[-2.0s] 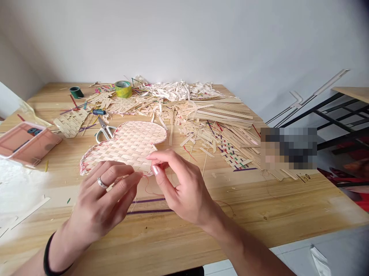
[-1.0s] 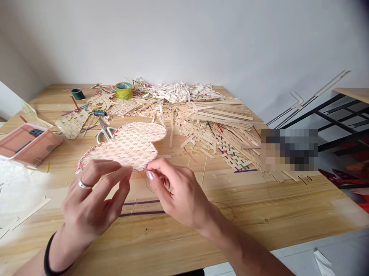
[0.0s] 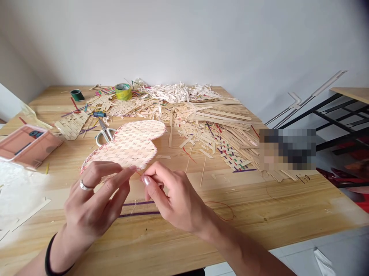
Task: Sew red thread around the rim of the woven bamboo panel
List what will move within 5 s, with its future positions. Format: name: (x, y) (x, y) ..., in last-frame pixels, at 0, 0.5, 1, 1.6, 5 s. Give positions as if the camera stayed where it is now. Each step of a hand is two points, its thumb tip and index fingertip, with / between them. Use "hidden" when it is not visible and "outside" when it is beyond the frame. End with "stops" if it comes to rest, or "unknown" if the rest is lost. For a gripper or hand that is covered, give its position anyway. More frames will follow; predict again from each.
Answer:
woven bamboo panel: (128, 146) (130, 145) (129, 145) (129, 145) (119, 144)
left hand: (121, 176)/(133, 168) (122, 176)/(137, 167) (122, 177)/(136, 167) (121, 177)/(138, 168) (101, 167)/(102, 166)

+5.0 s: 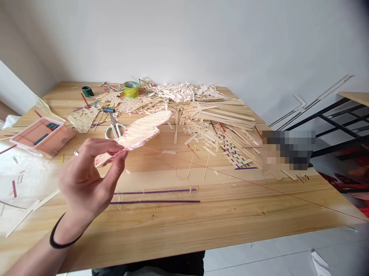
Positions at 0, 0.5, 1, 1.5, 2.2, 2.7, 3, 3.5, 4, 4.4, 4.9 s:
woven bamboo panel: (136, 134) (136, 134) (140, 141) (142, 141) (147, 143) (146, 142) (146, 141) (145, 143) stops
red thread: hidden hidden (209, 195) (173, 180) (170, 179) (166, 178) (166, 178) (167, 179) stops
left hand: (120, 153)/(122, 152) (116, 152)/(123, 149) (136, 166)/(143, 162) (142, 173)/(152, 172) (150, 172)/(158, 170) (146, 172)/(156, 171) (141, 171)/(158, 169) (145, 177)/(160, 176) (149, 179)/(159, 179) (150, 180)/(163, 180) (146, 179)/(160, 175)

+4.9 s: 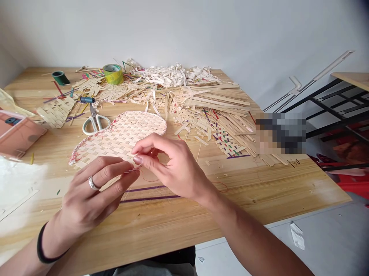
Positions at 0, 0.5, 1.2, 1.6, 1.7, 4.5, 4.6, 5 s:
red thread: (148, 180) (148, 178) (149, 174) (152, 176) (153, 177) (200, 197) (201, 196) (148, 180)
left hand: (126, 179)/(138, 174) (121, 173)/(131, 171) (112, 167)/(123, 165) (112, 168)/(126, 168) (113, 169)/(127, 168) (114, 171)/(121, 171) (113, 171)/(121, 171) (116, 175)/(124, 178)
right hand: (134, 157)/(133, 157) (133, 161)/(131, 167) (141, 155)/(141, 163) (141, 157)/(146, 170) (137, 162)/(139, 173) unknown

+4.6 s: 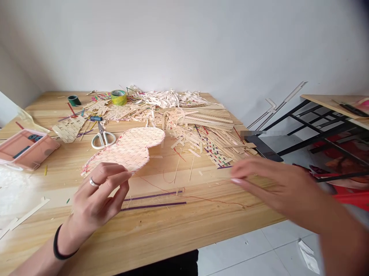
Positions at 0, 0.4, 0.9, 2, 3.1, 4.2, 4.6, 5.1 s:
red thread: (193, 197) (151, 185) (160, 186) (176, 185) (191, 189) (155, 178) (149, 175) (149, 178)
left hand: (123, 178)/(131, 177) (124, 181)/(132, 183) (125, 180)/(132, 182) (123, 171)/(129, 168) (123, 172)/(130, 168) (132, 176)/(139, 170) (130, 176)/(136, 174) (132, 180)/(139, 177)
right hand: (236, 174)/(237, 179) (141, 174)/(144, 176) (155, 184)/(155, 184) (153, 165)/(152, 159) (150, 204)/(150, 207) (146, 167)/(147, 161) (146, 163)/(148, 159) (144, 164)/(145, 162)

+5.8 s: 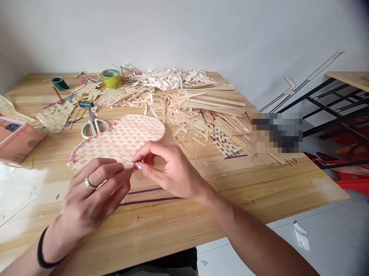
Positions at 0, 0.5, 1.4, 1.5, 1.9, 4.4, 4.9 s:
woven bamboo panel: (118, 141) (117, 138) (116, 137) stops
sewing needle: (133, 166) (125, 161) (125, 164) (127, 164) (122, 162) hidden (145, 156)
red thread: (141, 177) (132, 168) (200, 183) (202, 183) (201, 183) hidden (156, 230)
left hand: (124, 177)/(130, 176) (115, 167)/(121, 165) (114, 167)/(119, 166) (114, 168)/(118, 167) (114, 168)/(118, 168) (108, 167)/(111, 166) (115, 171)/(123, 165)
right hand: (136, 164)/(134, 165) (134, 160)/(136, 166) (126, 175)/(131, 168) (131, 172)/(129, 167) (134, 171)/(123, 173) unknown

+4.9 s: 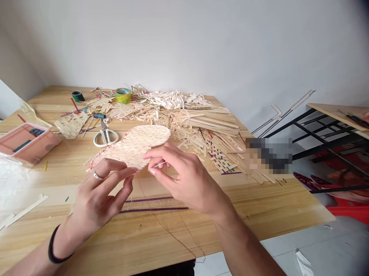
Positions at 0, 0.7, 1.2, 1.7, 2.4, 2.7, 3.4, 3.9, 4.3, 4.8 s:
sewing needle: (158, 165) (157, 165) (149, 167) (148, 171) (147, 172) (147, 173) (143, 172) (139, 167) (140, 170) (151, 190)
red thread: (167, 226) (167, 219) (168, 219) (169, 220) (170, 220) (170, 220) (169, 219) (166, 216) stops
left hand: (129, 176)/(138, 172) (136, 181)/(143, 179) (136, 181)/(143, 179) (137, 183)/(144, 180) (136, 184)/(144, 182) (138, 184)/(145, 182) (133, 179)/(141, 176) (128, 176)/(135, 175) stops
right hand: (156, 165)/(144, 161) (146, 172)/(149, 169) (150, 168)/(140, 158) (150, 169)/(138, 159) (151, 170)/(135, 164) (151, 171)/(135, 168) (156, 169)/(137, 169) (148, 174)/(153, 171) (141, 186)/(142, 181) (143, 182)/(147, 185)

